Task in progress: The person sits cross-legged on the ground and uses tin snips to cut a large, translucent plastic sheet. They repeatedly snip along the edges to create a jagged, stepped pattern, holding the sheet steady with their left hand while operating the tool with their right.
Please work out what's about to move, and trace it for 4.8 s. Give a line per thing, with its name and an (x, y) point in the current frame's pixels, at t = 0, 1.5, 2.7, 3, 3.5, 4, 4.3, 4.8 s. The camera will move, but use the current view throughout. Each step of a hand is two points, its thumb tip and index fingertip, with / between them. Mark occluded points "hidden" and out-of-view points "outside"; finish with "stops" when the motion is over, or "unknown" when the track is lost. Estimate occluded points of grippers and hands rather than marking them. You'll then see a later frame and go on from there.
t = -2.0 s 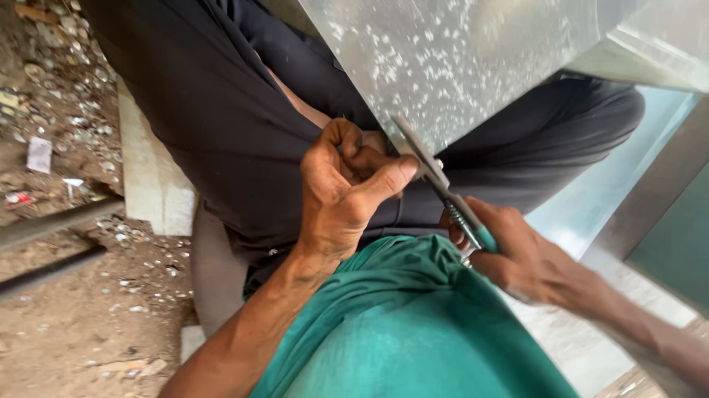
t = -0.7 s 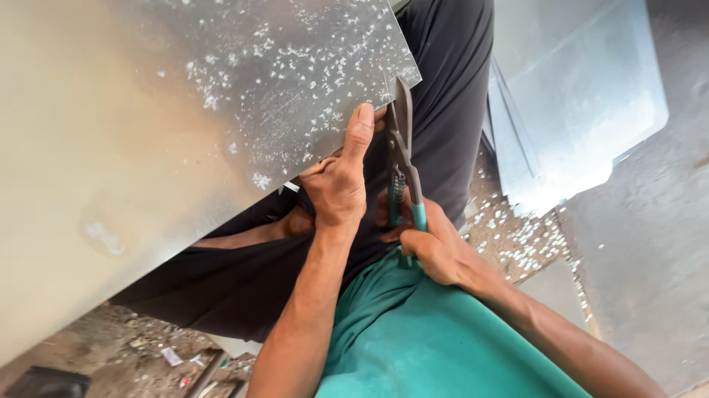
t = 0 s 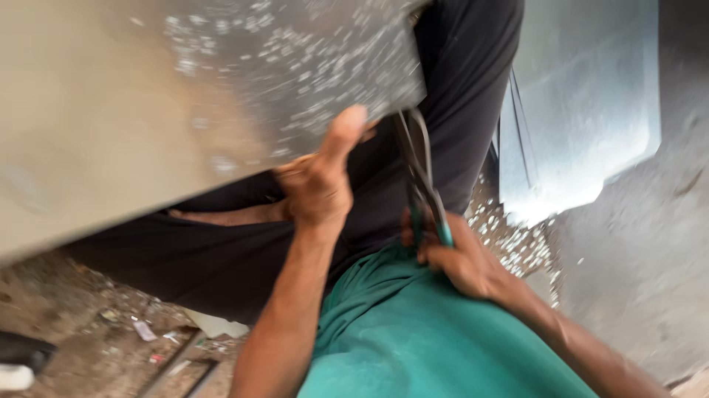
tin snips with teal handles: (421, 186) (377, 208) (383, 200) (420, 180) (423, 171) (424, 169) (420, 170) (420, 149)
white-speckled shiny sheet: (188, 99) (306, 80) outside hidden hidden hidden hidden hidden
left hand: (358, 123)/(352, 111) (268, 233)/(247, 211) unknown
right hand: (431, 253)/(404, 223) (430, 260)/(403, 236) (416, 243)/(417, 242) (435, 234)/(420, 229) (436, 225)/(415, 219) (436, 222)/(416, 217) (434, 224)/(413, 219) (431, 212)/(416, 208)

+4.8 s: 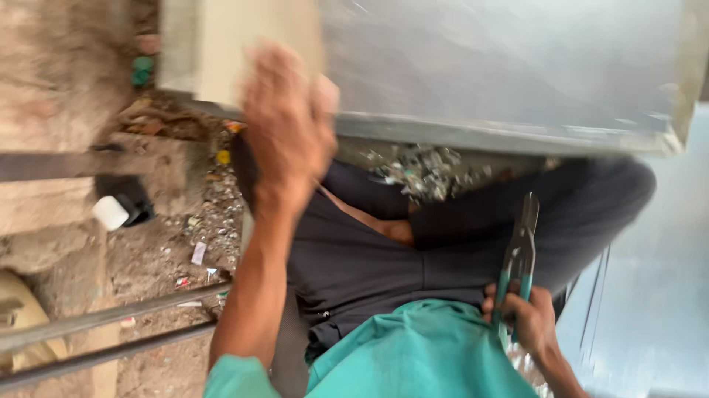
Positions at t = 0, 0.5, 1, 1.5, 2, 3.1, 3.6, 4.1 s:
tin snips with teal handles: (521, 256) (447, 270) (395, 253) (410, 278) (485, 259) (468, 254) (492, 271) (492, 252)
scratched shiny sheet: (443, 61) (423, 107) (406, 134) (410, 119) (369, 117) (374, 100) (344, 104) (424, 123)
left hand: (324, 88)/(280, 49) (327, 198)/(332, 197) (339, 196)/(341, 188) (320, 146)/(324, 170) (426, 189)/(438, 188) (417, 186)/(422, 180) (428, 188)/(419, 187) (490, 196)/(492, 190)
right hand: (503, 308)/(488, 300) (458, 330)/(446, 317) (401, 318)/(389, 294) (416, 328)/(411, 318) (473, 339)/(454, 291) (485, 297)/(481, 288) (483, 315)/(476, 312) (477, 314)/(461, 280)

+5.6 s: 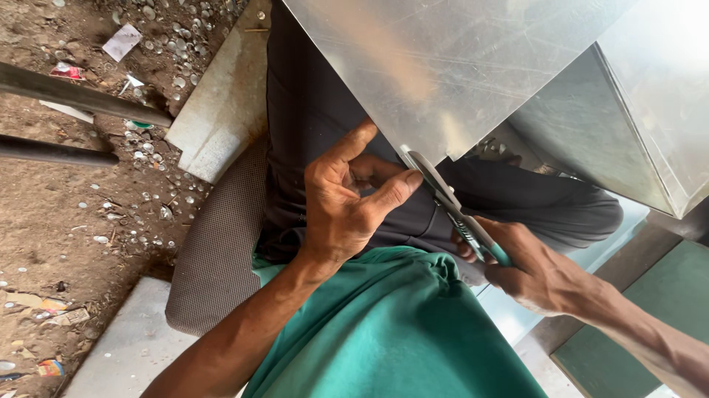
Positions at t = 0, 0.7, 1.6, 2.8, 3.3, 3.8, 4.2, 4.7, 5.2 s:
tin snips with teal handles: (452, 208) (473, 283) (422, 235) (460, 257) (471, 244) (464, 196) (462, 200) (463, 250) (482, 254)
scratched shiny sheet: (454, 55) (449, 67) (543, 145) (644, 87) (639, 86) (609, 96) (608, 105) (498, 23) (555, 157)
left hand: (414, 176)/(393, 116) (366, 80)/(355, 100) (427, 186)/(398, 160) (370, 159)/(390, 131) (482, 87)/(474, 76) (432, 118)/(413, 100) (458, 103)/(434, 93) (486, 111)/(484, 130) (503, 168)/(503, 168)
right hand: (490, 271)/(464, 251) (475, 334)/(460, 300) (434, 290)/(429, 290) (448, 307)/(437, 296) (466, 299)/(454, 290) (491, 261)/(464, 230) (502, 249)/(489, 244) (455, 291)/(453, 295) (479, 326)/(458, 289)

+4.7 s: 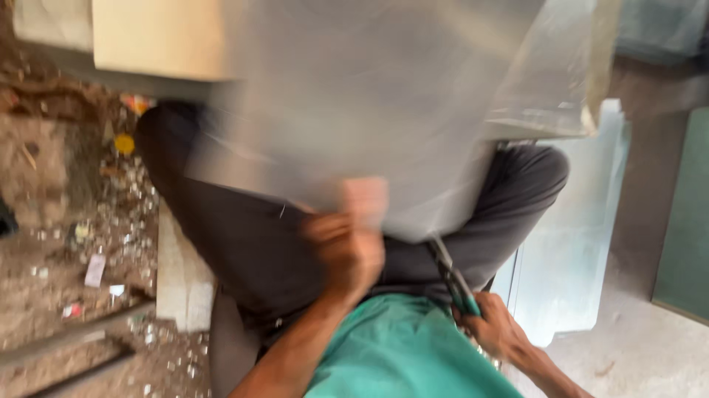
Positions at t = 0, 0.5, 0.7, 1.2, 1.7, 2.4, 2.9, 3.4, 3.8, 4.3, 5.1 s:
tin snips with teal handles: (452, 276) (459, 277) (456, 268) (449, 267) (488, 275) (484, 246) (475, 297) (416, 256) (422, 258) (412, 250) (479, 260)
scratched shiny sheet: (366, 99) (475, 166) (482, 167) (470, 172) (354, 129) (352, 130) (377, 137) (422, 135) (429, 138) (407, 141) (345, 92)
left hand: (362, 182)/(374, 192) (409, 210)/(413, 208) (434, 206)/(433, 199) (432, 142)/(413, 170) (481, 190)/(478, 190) (472, 196)/(471, 186) (436, 183)/(432, 187) (365, 209)/(342, 198) (369, 211)/(335, 200) (376, 218)/(350, 209) (445, 177)/(438, 167)
right hand: (463, 318)/(464, 323) (484, 348)/(453, 319) (465, 336)/(444, 311) (460, 316)/(447, 311) (479, 333)/(459, 300) (484, 304)/(468, 290) (487, 339)/(478, 334) (454, 325)/(407, 278) (447, 312)/(434, 298) (439, 293)/(431, 289) (463, 316)/(449, 288)

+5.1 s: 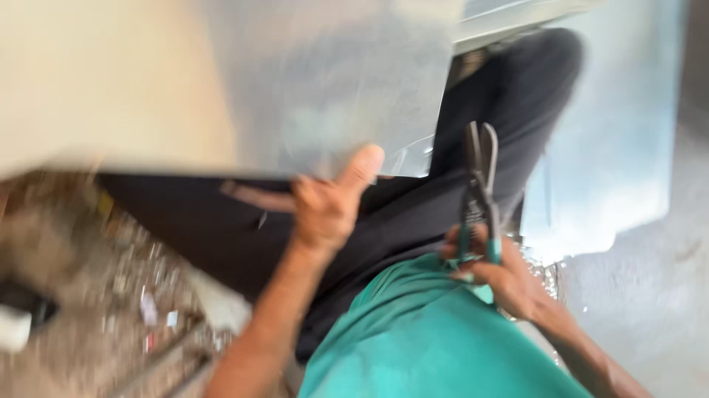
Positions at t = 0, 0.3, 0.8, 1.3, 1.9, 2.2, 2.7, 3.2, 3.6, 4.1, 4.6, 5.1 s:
tin snips with teal handles: (480, 199) (465, 191) (466, 184) (453, 213) (443, 200) (477, 228) (424, 206) (448, 184) (438, 215) (441, 208) (430, 205) (496, 35)
scratched shiny sheet: (233, 83) (298, 83) (307, 91) (298, 86) (283, 89) (260, 104) (274, 121) outside outside hidden hidden hidden
scratched shiny sheet: hidden hidden hidden hidden hidden hidden hidden outside outside outside (197, 129) (221, 91)
left hand: (371, 154)/(365, 138) (454, 133)/(448, 127) (464, 142)/(460, 135) (430, 147)/(418, 140) (427, 143)/(418, 135) (347, 185)/(339, 196) (341, 209)/(320, 183) (148, 190)/(29, 106) outside outside (206, 217)/(201, 202) (222, 189)/(234, 186)
right hand: (474, 272)/(455, 241) (459, 266)/(431, 226) (455, 254)/(441, 240) (470, 285)/(438, 236) (460, 266)/(443, 250) (514, 291)/(476, 253) (482, 252)/(463, 244) (485, 231)/(474, 220) (452, 259)/(441, 254) (458, 259)/(449, 253) (461, 260)/(447, 260) (533, 127)/(536, 129)

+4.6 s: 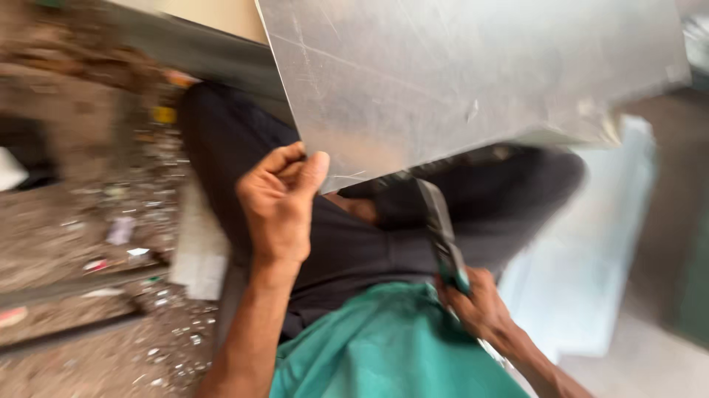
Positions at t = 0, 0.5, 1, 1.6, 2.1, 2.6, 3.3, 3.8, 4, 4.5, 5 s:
tin snips with teal handles: (444, 241) (539, 138) (438, 249) (459, 242) (461, 234) (466, 240) (423, 222) (433, 231) (459, 261) (444, 236) (444, 234)
scratched shiny sheet: (465, 72) (460, 65) (472, 48) (472, 48) (472, 48) (472, 48) (444, 76) (465, 94) (354, 67) (409, 89) (418, 93)
small narrow offcut strip: hidden hidden (323, 147) (356, 155) (383, 162) (383, 162) hidden hidden hidden hidden hidden
left hand: (320, 154)/(313, 144) (356, 136)/(358, 140) (326, 168)/(318, 144) (518, 128)/(512, 84) (422, 221)/(406, 213) (363, 197)/(351, 208) (370, 157)/(373, 156) (373, 117)/(370, 140) (369, 153)/(376, 153) (444, 166)/(449, 163) (444, 177)/(445, 171)
right hand: (455, 294)/(441, 291) (545, 208)/(544, 212) (460, 295)/(455, 286) (464, 291)/(453, 281) (462, 282)/(448, 272) (469, 292)/(460, 277) (438, 295)/(415, 265) (447, 297)/(433, 281) (463, 309)/(442, 279) (440, 298)/(421, 252) (434, 281)/(423, 267)

